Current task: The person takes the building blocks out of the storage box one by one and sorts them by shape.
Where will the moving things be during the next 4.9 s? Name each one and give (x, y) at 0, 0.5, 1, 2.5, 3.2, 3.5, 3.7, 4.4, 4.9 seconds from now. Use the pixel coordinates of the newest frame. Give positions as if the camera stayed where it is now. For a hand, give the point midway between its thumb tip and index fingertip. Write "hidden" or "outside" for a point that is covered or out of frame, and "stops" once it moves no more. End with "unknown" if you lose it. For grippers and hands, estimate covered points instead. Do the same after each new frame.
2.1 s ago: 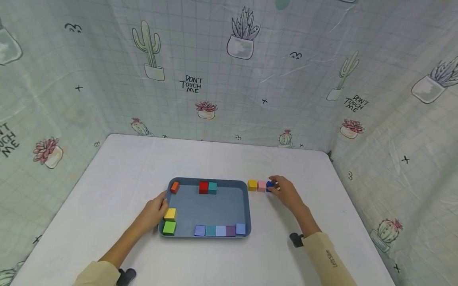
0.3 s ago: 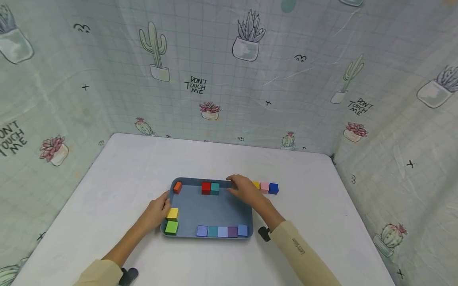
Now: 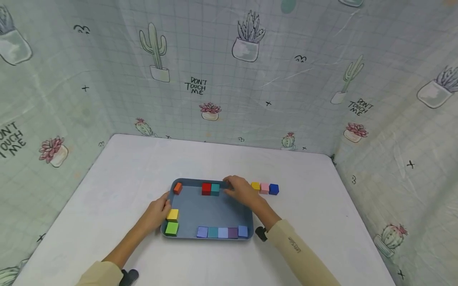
teal cube: (215, 189) (215, 189) (215, 189) (214, 193) (223, 193) (227, 191) (230, 189) (242, 186) (251, 184)
right hand: (222, 188) (216, 188) (215, 189) (214, 195) (222, 195) (226, 193) (230, 191) (242, 188) (252, 187)

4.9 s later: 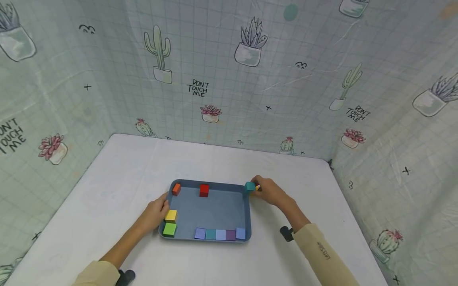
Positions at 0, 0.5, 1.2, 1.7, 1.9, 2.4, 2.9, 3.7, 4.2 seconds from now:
teal cube: (250, 187) (265, 182) (274, 183) (278, 183) (280, 183) (284, 183) (285, 186) (283, 191) (282, 191)
right hand: (251, 189) (265, 184) (275, 185) (280, 185) (281, 185) (285, 185) (286, 188) (284, 193) (283, 193)

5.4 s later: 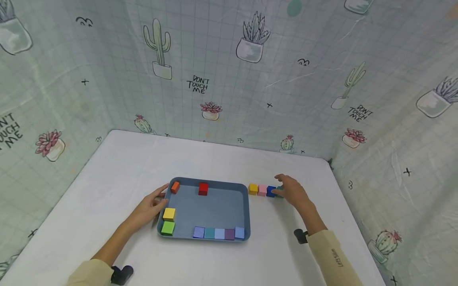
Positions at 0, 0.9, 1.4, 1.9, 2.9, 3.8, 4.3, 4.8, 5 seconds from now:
right hand: (273, 185) (243, 181) (229, 183) (218, 187) (208, 192) (205, 194) (202, 194) (205, 194) (209, 194)

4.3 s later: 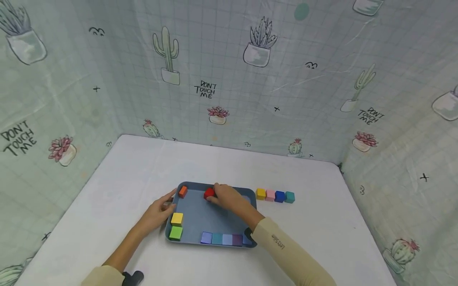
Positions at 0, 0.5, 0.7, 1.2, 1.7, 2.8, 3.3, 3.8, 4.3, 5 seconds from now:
red cube: (209, 193) (212, 195) (217, 196) (222, 194) (233, 188) (262, 180) (270, 180) (280, 181) (287, 185) (297, 189)
right hand: (210, 198) (213, 198) (216, 198) (223, 195) (234, 190) (262, 182) (270, 182) (281, 182) (287, 186) (297, 189)

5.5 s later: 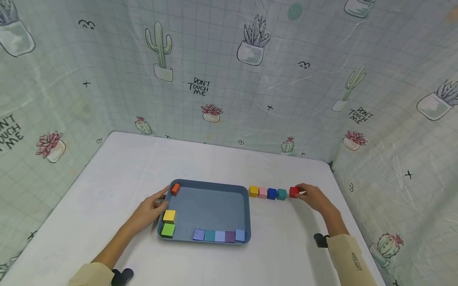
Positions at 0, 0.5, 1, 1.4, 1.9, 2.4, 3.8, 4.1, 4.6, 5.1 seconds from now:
right hand: (294, 193) (292, 197) (292, 196) (288, 190) (271, 191) (260, 197) (239, 217) (238, 220) (235, 227) (235, 235)

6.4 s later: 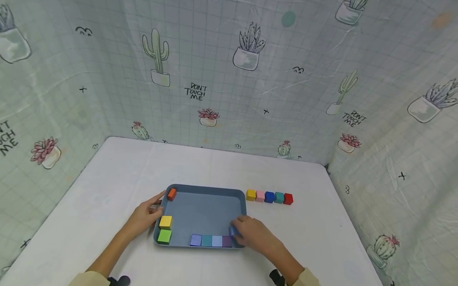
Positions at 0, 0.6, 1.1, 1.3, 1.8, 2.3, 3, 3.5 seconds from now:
periwinkle blue square block: (234, 231) (244, 215) (252, 212) (253, 212) (252, 217) (251, 217) (251, 217) hidden
right hand: (232, 234) (242, 218) (248, 215) (250, 216) (249, 220) (248, 220) (249, 218) (237, 229)

